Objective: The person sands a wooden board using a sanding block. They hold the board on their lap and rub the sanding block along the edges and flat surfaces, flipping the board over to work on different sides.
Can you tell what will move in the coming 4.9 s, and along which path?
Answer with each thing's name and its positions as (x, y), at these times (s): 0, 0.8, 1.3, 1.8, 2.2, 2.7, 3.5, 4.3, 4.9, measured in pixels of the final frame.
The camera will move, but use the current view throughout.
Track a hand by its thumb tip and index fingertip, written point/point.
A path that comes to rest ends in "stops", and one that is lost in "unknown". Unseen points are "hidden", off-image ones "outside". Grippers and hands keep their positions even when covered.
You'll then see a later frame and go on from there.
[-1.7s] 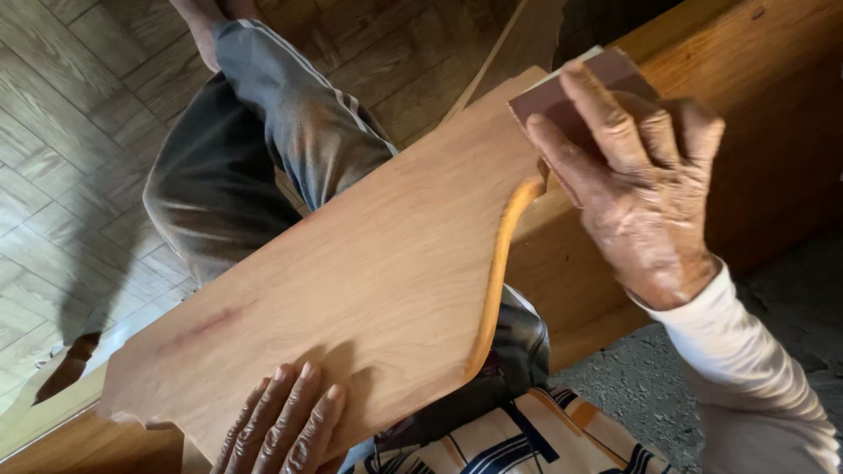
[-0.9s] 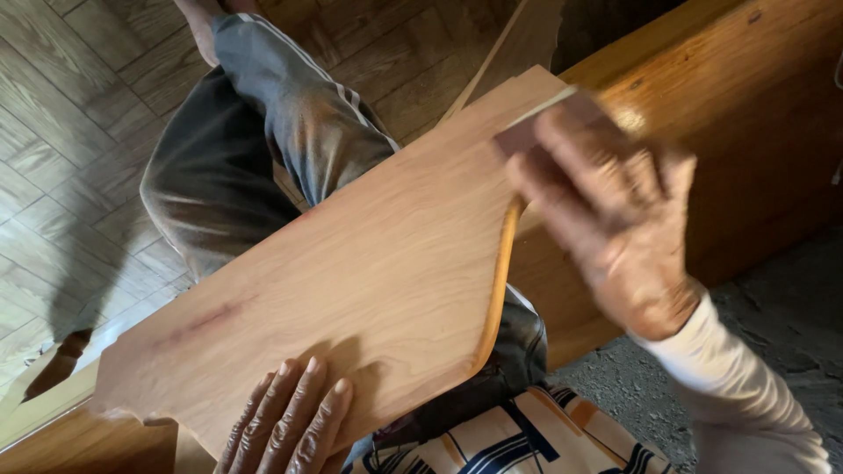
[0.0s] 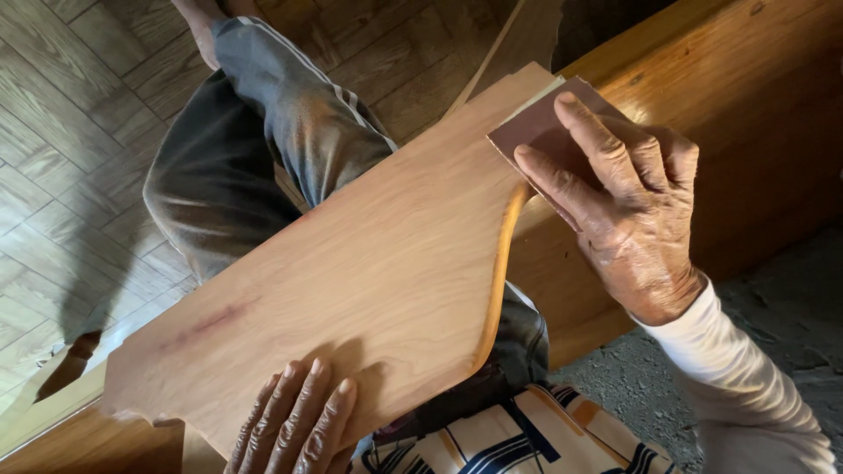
reddish-brown sandpaper block: (560, 142) (565, 139) (565, 137) (613, 117) (610, 147) (603, 136) (586, 138) (563, 150) (578, 130)
left hand: (361, 444)/(346, 385) (358, 442)/(346, 384) (350, 435)/(342, 386) (353, 420)/(348, 383) (356, 435)/(349, 390) (357, 433)/(356, 387) (359, 415)/(370, 382) (370, 423)/(373, 386) (371, 430)/(376, 379)
right hand: (545, 160)/(518, 147) (535, 159)/(519, 145) (546, 156)/(520, 138) (631, 139)/(564, 118) (604, 167)/(571, 154) (602, 153)/(561, 143) (566, 159)/(540, 149) (522, 187)/(516, 169) (544, 155)/(532, 143)

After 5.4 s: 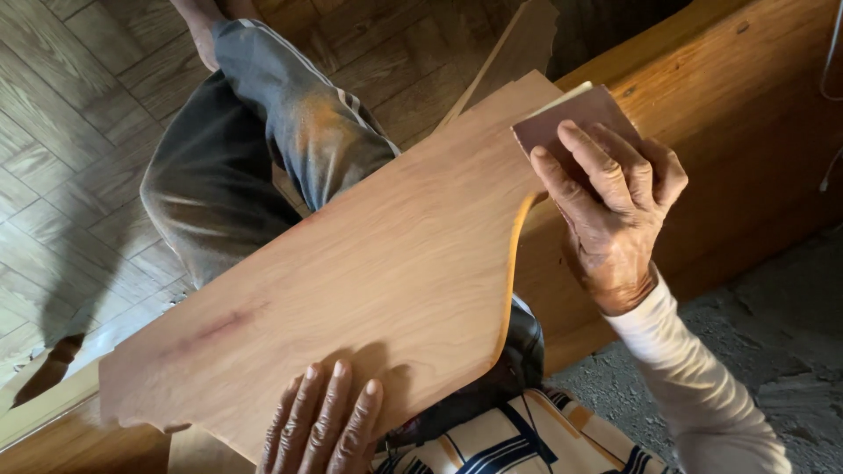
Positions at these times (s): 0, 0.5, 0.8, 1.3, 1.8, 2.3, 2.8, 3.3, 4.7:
reddish-brown sandpaper block: (581, 142) (570, 142) (575, 133) (561, 132) (654, 132) (661, 129) (597, 169) (642, 131) (583, 120)
left hand: (366, 427)/(376, 386) (373, 415)/(376, 386) (374, 418)/(377, 386) (364, 421)/(379, 386) (363, 444)/(358, 391) (351, 409)/(338, 400) (339, 415)/(341, 401) (356, 424)/(346, 399) (325, 438)/(300, 371)
right hand: (544, 169)/(534, 154) (557, 169)/(526, 155) (559, 152)/(531, 141) (535, 156)/(519, 149) (651, 151)/(669, 110) (634, 156)/(663, 128) (563, 199)/(550, 191) (590, 162)/(610, 141) (530, 136)/(534, 123)

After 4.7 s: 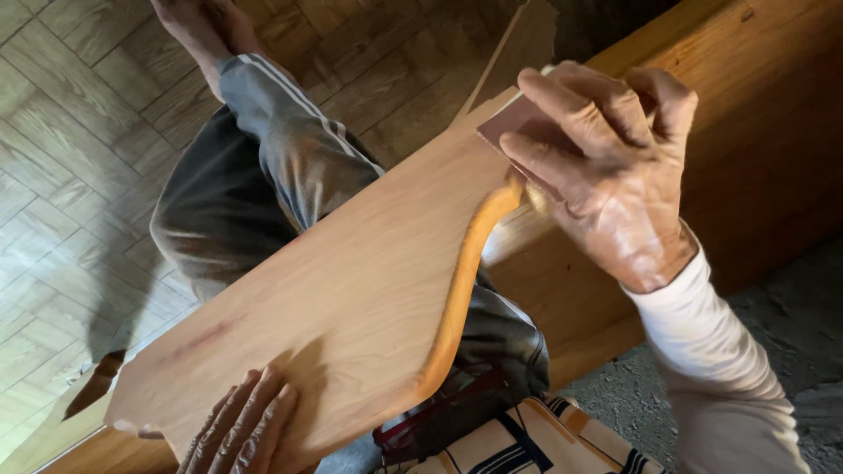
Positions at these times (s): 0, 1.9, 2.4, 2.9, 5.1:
shaped light wooden board: (329, 292) hidden hidden (333, 290) (265, 240)
reddish-brown sandpaper block: (547, 134) (555, 142) (571, 123) (598, 89) (517, 97)
right hand: (497, 151)/(497, 140) (527, 169)/(514, 159) (577, 121)/(519, 136) (559, 103)/(553, 102) (518, 95)/(517, 75)

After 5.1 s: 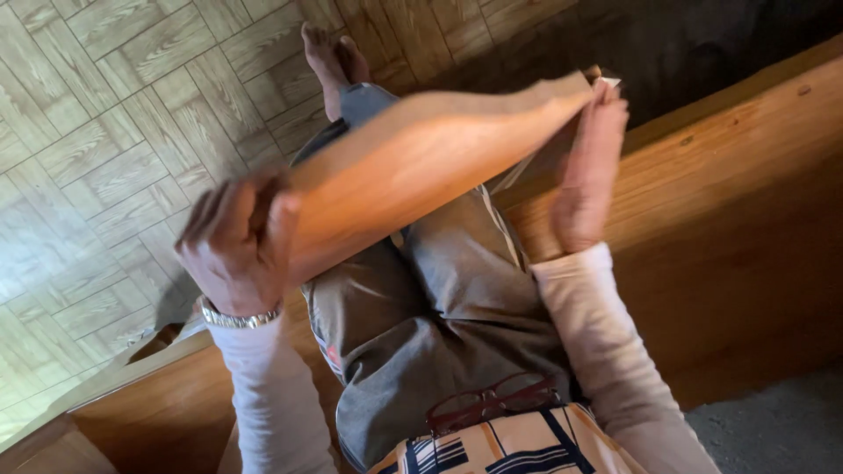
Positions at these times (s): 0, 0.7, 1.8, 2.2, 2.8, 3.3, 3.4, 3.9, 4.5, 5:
shaped light wooden board: (395, 178) (394, 241) (424, 230) (433, 205) (413, 227) (376, 240) (380, 232) (384, 239) (381, 237) (390, 236)
reddish-brown sandpaper block: (593, 112) (474, 189) (490, 202) (685, 131) (653, 108) (609, 191) (621, 196) (561, 201) (532, 204) (556, 217)
left hand: (297, 202)/(283, 188) (369, 283)/(315, 264) (422, 255)/(368, 237) (415, 229)/(354, 221) (270, 224)/(235, 216) (325, 167)/(285, 195) (335, 157)/(286, 190) (347, 164)/(296, 197) (339, 167)/(288, 197) (353, 181)/(300, 196)
right hand: (594, 109)/(594, 97) (490, 258)/(481, 203) (551, 296)/(473, 192) (675, 184)/(656, 181) (656, 159)/(627, 159) (604, 210)/(603, 179) (611, 221)/(631, 178) (549, 236)/(549, 193) (506, 237)/(511, 208) (535, 245)/(536, 214)

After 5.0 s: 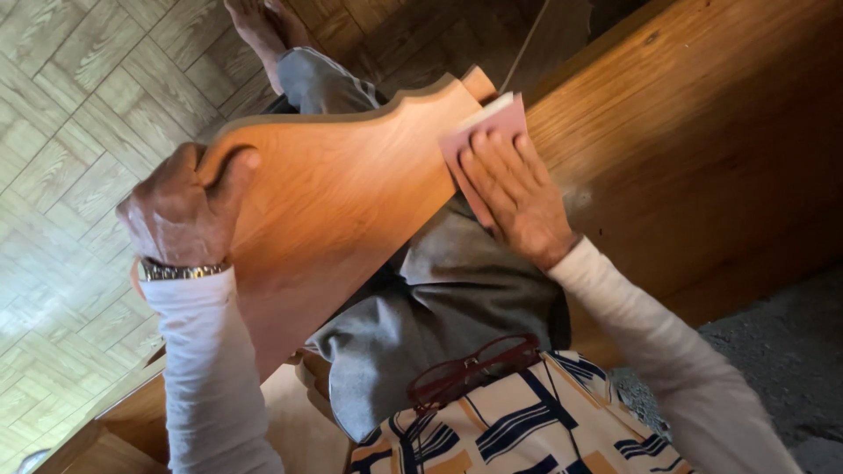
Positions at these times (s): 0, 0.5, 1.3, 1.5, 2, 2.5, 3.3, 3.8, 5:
shaped light wooden board: (316, 208) (323, 224) (369, 307) (337, 291) (330, 287) (323, 291) (321, 288) (321, 286) (329, 288)
reddish-brown sandpaper block: (489, 155) (516, 170) (513, 59) (480, 36) (532, 165) (475, 145) (410, 185) (399, 191) (461, 124)
left hand: (254, 156)/(207, 183) (277, 196)/(214, 212) (273, 418)/(253, 376) (301, 440)/(292, 388) (332, 406)/(341, 370) (338, 397)/(339, 367) (338, 385)/(342, 361) (334, 374)/(337, 355) (336, 378)/(323, 361)
right hand: (473, 191)/(464, 157) (495, 198)/(492, 174) (553, 69)/(504, 64) (508, 60)/(479, 61) (529, 193)/(498, 156) (469, 187)/(445, 162) (417, 222)/(381, 192) (414, 208)/(387, 214) (468, 141)/(428, 149)

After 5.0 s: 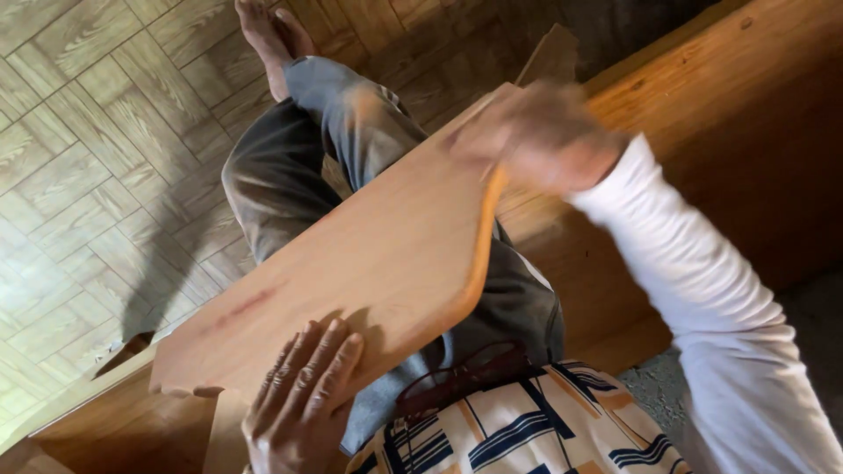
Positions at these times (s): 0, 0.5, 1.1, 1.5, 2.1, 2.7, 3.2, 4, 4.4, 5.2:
shaped light wooden board: (362, 270) (353, 269) (354, 248) (360, 233) (391, 209) (388, 192) (381, 150) (375, 156) (370, 156) (384, 155)
reddish-brown sandpaper block: (490, 129) (518, 94) (518, 121) (541, 86) (473, 154) (418, 110) (428, 104) (452, 90) (438, 98) (483, 61)
left hand: (364, 361)/(355, 341) (366, 359)/(367, 339) (319, 327)/(308, 292) (306, 308)/(289, 273) (406, 279)/(369, 238) (362, 258)/(326, 231) (328, 238)/(284, 215) (323, 237)/(280, 218) (329, 236)/(286, 218) (342, 240)/(300, 220)
right hand: (494, 145)/(456, 149) (518, 109)/(483, 103) (525, 130)/(472, 142) (554, 106)/(496, 102) (497, 179)/(466, 162) (446, 84)/(397, 126) unknown

